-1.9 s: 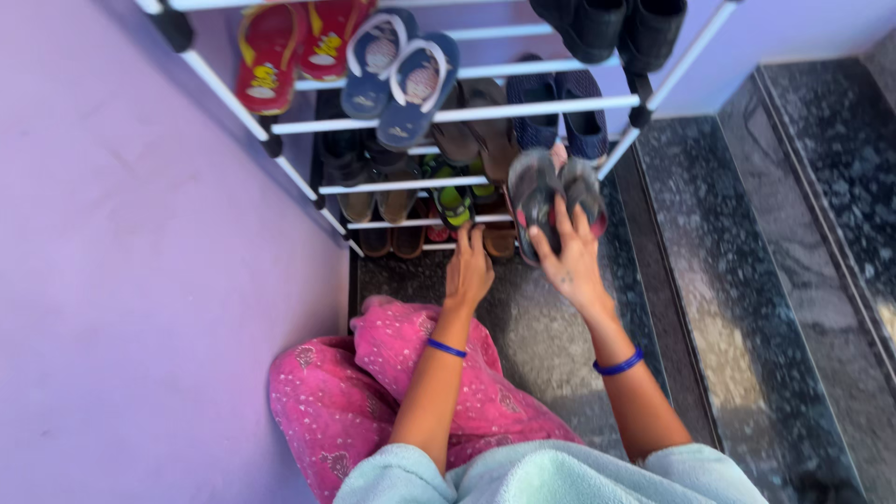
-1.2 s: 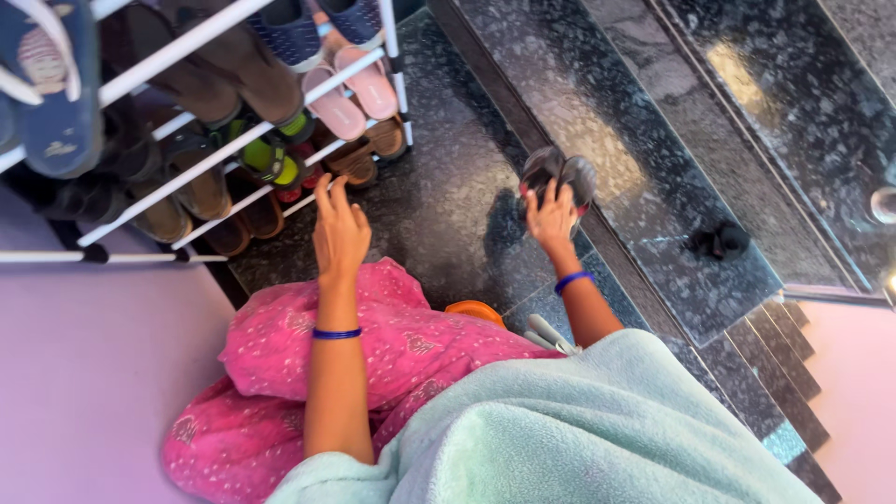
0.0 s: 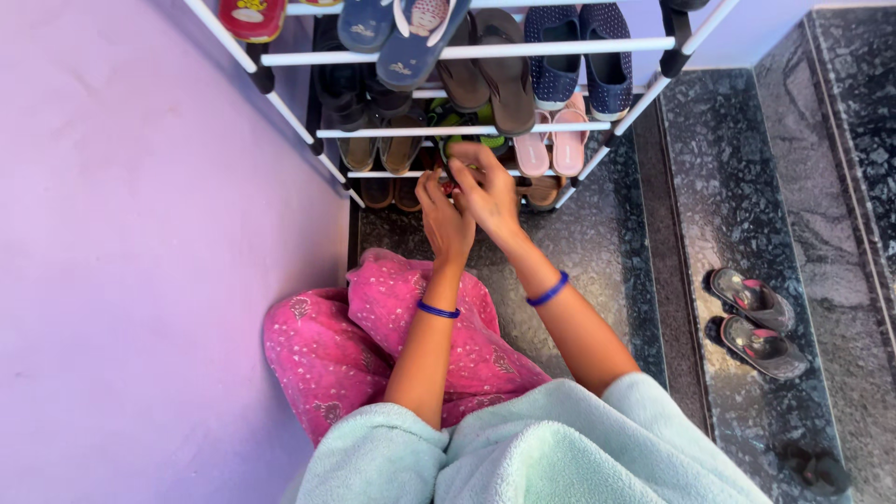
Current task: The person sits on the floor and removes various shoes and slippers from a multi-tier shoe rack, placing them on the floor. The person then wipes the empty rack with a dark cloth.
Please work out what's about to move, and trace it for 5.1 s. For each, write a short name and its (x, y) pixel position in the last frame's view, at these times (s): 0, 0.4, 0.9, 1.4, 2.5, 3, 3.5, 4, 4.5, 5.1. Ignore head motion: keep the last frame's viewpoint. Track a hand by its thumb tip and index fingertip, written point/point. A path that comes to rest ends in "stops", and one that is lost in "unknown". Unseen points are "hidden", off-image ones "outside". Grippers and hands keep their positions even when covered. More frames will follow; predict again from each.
blue flip-flop with white straps: (420, 35) (431, 31) (538, 281) (559, 296) (542, 309) stops
blue flip-flop with white straps: (365, 21) (365, 21) (365, 21) (381, 15) (485, 188) (522, 257) (561, 298) (539, 319) stops
dark brown flip-flop: (507, 73) (507, 73) (507, 73) (507, 73) (507, 73) (507, 73) (507, 73) (507, 73) (496, 74) (527, 144)
left hand: (460, 190)/(436, 168) (453, 196)/(435, 177) (380, 85)/(338, 68) (367, 44)/(326, 28) (495, 240)/(499, 218) (511, 293)/(504, 289) (484, 268)/(478, 258) (480, 264)/(477, 256) (474, 263)/(467, 253) (477, 267)/(468, 257)
right hand: (456, 165)/(456, 150) (425, 82)/(420, 87) (575, 283)/(569, 287) (571, 304)/(573, 306) (535, 308)/(526, 305) (538, 279)/(523, 280) (567, 290)/(562, 289) (528, 252)/(520, 249) (510, 110)/(506, 131) (562, 200)/(546, 201)

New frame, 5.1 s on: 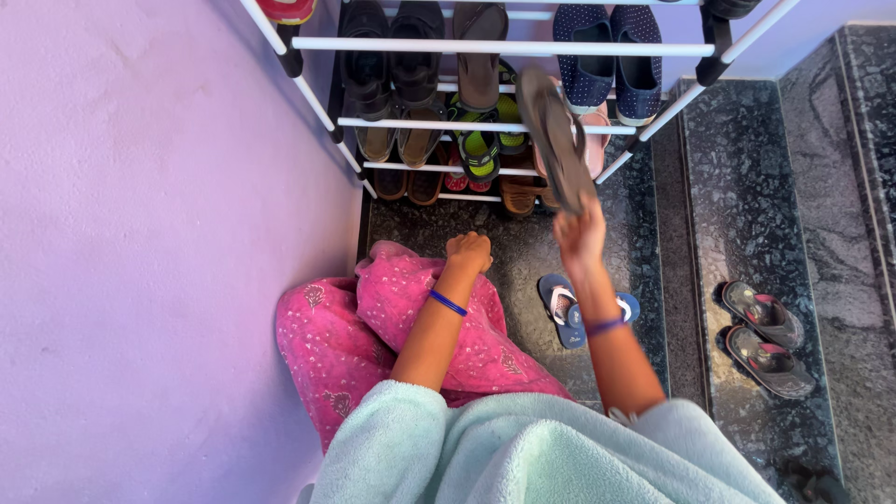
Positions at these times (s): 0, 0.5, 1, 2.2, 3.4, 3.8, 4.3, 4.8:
dark brown flip-flop: (556, 137) (621, 300) (622, 274) stops
dark brown flip-flop: (479, 59) (479, 59) (479, 59) (582, 269) (583, 228) stops
pair of navy polka-dot shoes: (609, 62) (609, 62) (609, 62) (609, 62) (601, 65) (574, 145) (595, 311) (644, 242)
right hand: (583, 198)/(566, 198) (606, 297)/(588, 293) (491, 168)/(486, 158) (599, 297)/(597, 291) (578, 123)/(597, 95) (560, 213)/(580, 197) (571, 294)/(596, 299) (633, 291)/(643, 288)

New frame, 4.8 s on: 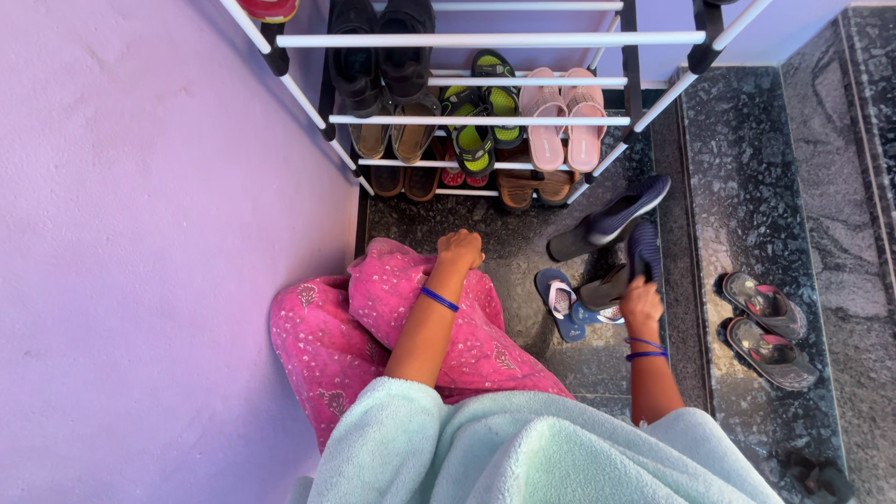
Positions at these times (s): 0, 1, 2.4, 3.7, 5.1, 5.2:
pair of navy polka-dot shoes: (637, 231) (597, 193) stops
green and black sandal: (469, 132) (464, 122) (533, 318) stops
green and black sandal: (498, 99) (498, 99) (494, 90) (476, 117) stops
left hand: (481, 257)/(472, 249) (479, 245)/(474, 238) (474, 248)/(472, 241) (470, 243)/(472, 238) stops
right hand: (628, 280)/(638, 278) (463, 180)/(463, 162) (496, 156)/(498, 142) (486, 187)/(490, 166) (509, 164)/(516, 143) (526, 158)/(536, 134)

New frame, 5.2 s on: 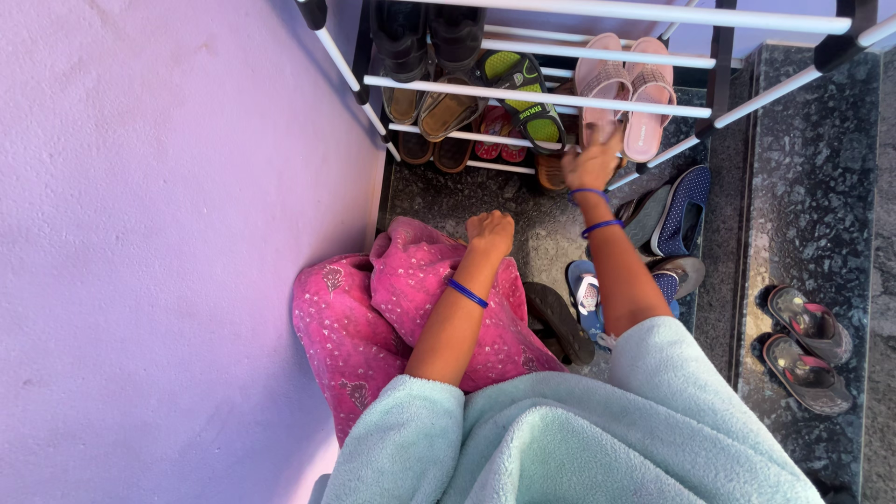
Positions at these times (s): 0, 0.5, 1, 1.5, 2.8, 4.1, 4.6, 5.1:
green and black sandal: (524, 99) (524, 99) (524, 99) (524, 99) (528, 96) (591, 100) stops
pair of pale pink sandals: (624, 97) (624, 93) (609, 135) (628, 251) (644, 274) stops
right hand: (574, 150)/(590, 125) (579, 115)/(621, 73) (579, 172)/(609, 137) (615, 253)/(650, 245) (545, 136)/(557, 117) (580, 162)/(572, 151) (549, 152)/(564, 152) (542, 123)/(551, 123)

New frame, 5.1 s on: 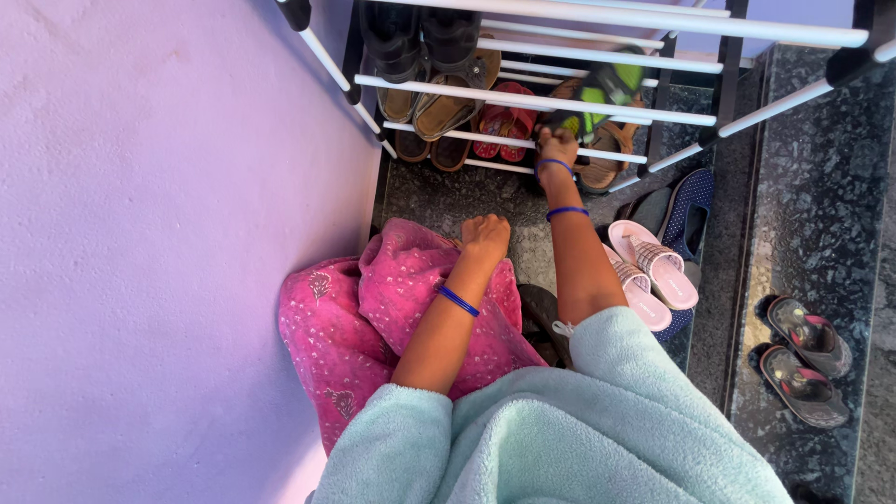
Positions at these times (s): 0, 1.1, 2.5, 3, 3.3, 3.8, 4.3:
green and black sandal: (596, 95) (660, 254) (604, 226) stops
tan sandal with grey strap: (452, 98) (452, 98) (462, 91) (614, 226) (650, 252) (649, 231) (649, 231)
left hand: (496, 236)/(499, 229) (500, 238)/(503, 231) (448, 147)/(415, 145) (482, 163)/(443, 149) (501, 171)/(463, 151) (463, 157)/(435, 148) (470, 154)/(434, 140)
right hand: (543, 121)/(551, 121) (652, 265)/(692, 263) (464, 111)/(452, 110) (626, 267)/(652, 270) (626, 279)/(650, 280) (484, 130)/(489, 94) (465, 64)/(466, 22)

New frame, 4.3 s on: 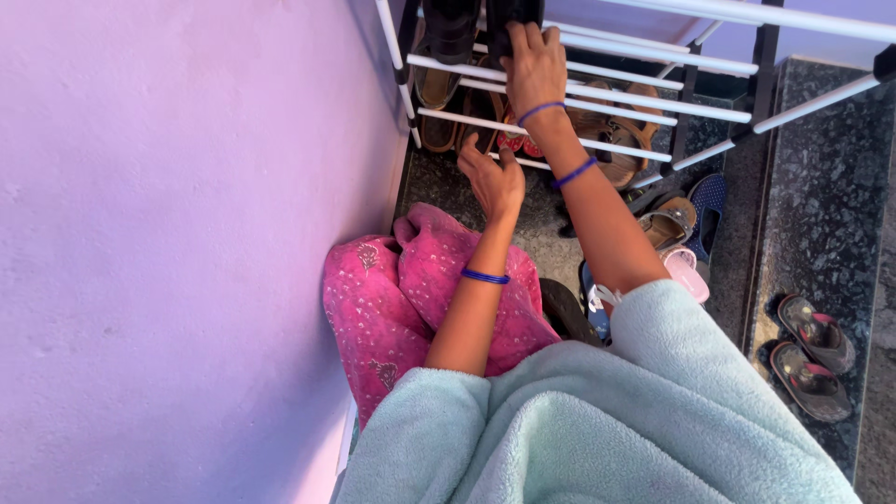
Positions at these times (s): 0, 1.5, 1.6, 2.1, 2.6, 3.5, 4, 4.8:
black leather shoe: (514, 25) (719, 326) stops
black leather shoe: (449, 28) (449, 28) (449, 28) (456, 38) (516, 52) (600, 224) (690, 278) (718, 263)
left hand: (506, 145)/(471, 131) (510, 151)/(483, 131) (490, 145)/(460, 132) (471, 149)/(453, 148) (472, 144)/(457, 142) (482, 147)/(469, 145) (500, 148)/(484, 140) (515, 159)/(495, 142)
right hand: (507, 59)/(514, 18) (541, 187)/(553, 167) (505, 151)/(517, 122) (453, 78)/(480, 25) (497, 95)/(524, 71) (586, 275)/(602, 268) (672, 299)/(690, 297) (631, 295)/(643, 289)

